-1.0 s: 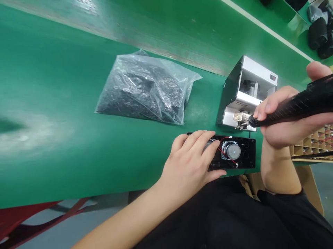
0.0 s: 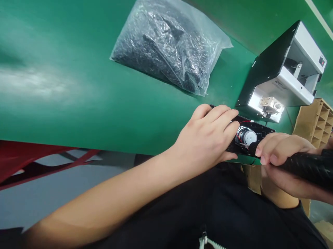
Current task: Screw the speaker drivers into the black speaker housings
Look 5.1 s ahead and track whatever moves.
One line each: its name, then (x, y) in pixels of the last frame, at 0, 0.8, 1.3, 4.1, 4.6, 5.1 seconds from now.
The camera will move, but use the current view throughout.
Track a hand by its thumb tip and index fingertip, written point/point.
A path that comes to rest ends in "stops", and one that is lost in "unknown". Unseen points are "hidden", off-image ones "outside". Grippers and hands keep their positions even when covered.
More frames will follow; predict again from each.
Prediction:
black electric screwdriver: (302, 165) (305, 192) (307, 209) outside outside outside
left hand: (234, 148)/(235, 128) (237, 148)/(233, 131) (235, 152)/(234, 132) (216, 139)/(223, 130) (220, 135)/(222, 131) (219, 135)/(222, 130)

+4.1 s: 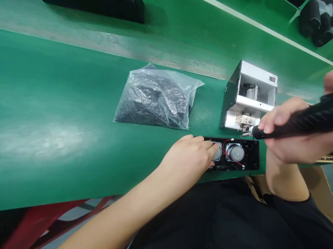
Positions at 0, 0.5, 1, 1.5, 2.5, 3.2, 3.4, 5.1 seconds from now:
black electric screwdriver: (299, 122) (280, 125) (271, 120) (267, 125) (256, 135) (314, 111) (307, 110) hidden
left hand: (209, 160)/(213, 150) (211, 156)/(212, 153) (210, 157)/(213, 151) (210, 156)/(212, 152) (212, 157)/(212, 152) (211, 156)/(213, 150) (211, 155)/(213, 150) (226, 174)/(223, 166)
right hand: outside/(327, 71) (307, 151)/(265, 102) (274, 144)/(246, 105) (261, 157)/(226, 118) (258, 163)/(228, 130) (324, 114)/(281, 88) (282, 104)/(260, 96) unknown

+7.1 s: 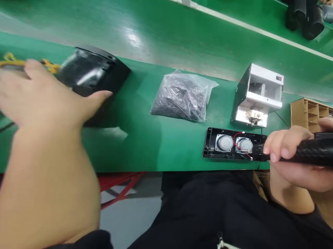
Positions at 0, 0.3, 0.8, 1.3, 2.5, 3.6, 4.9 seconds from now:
black electric screwdriver: (307, 151) (281, 154) (260, 148) (258, 154) (312, 113) (255, 121) (245, 128)
right hand: outside/(319, 125) outside/(288, 139) (272, 164)/(269, 135) (273, 163)/(261, 142) outside (299, 118)/(259, 92) (258, 146)/(231, 119)

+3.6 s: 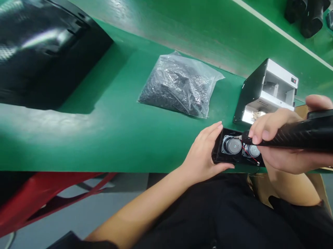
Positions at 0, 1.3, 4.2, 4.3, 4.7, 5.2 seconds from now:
black electric screwdriver: (297, 135) (271, 138) (252, 177) (256, 184) (260, 219) (328, 180)
left hand: (234, 166)/(224, 125) (236, 169)/(224, 124) (236, 169)/(226, 125) (236, 169)/(226, 126) (235, 165)/(228, 126) (228, 162)/(244, 129)

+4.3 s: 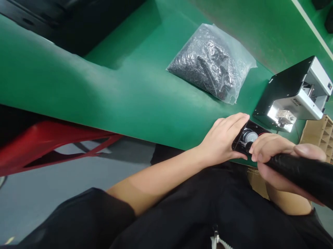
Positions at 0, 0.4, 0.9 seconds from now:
black electric screwdriver: (299, 172) (305, 203) outside
black speaker housing: (255, 142) (257, 143) (262, 145)
left hand: (248, 160)/(251, 116) (246, 157)/(250, 117) (239, 153)/(264, 124)
right hand: (269, 162)/(295, 152) (263, 174)/(283, 169) outside

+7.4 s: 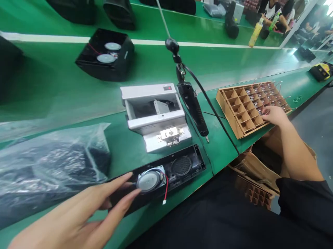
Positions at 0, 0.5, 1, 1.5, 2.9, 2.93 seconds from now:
black speaker housing: (156, 181) (155, 181) (155, 181) (155, 181) (165, 180) (165, 180)
silver speaker driver with red wire: (264, 111) (263, 116) (271, 114) (198, 173) (181, 169) (181, 169)
right hand: (261, 116)/(263, 113) (260, 118)/(261, 114) (276, 112)/(273, 114) (206, 192)/(200, 161) (189, 173)/(177, 166) (189, 173)/(177, 166)

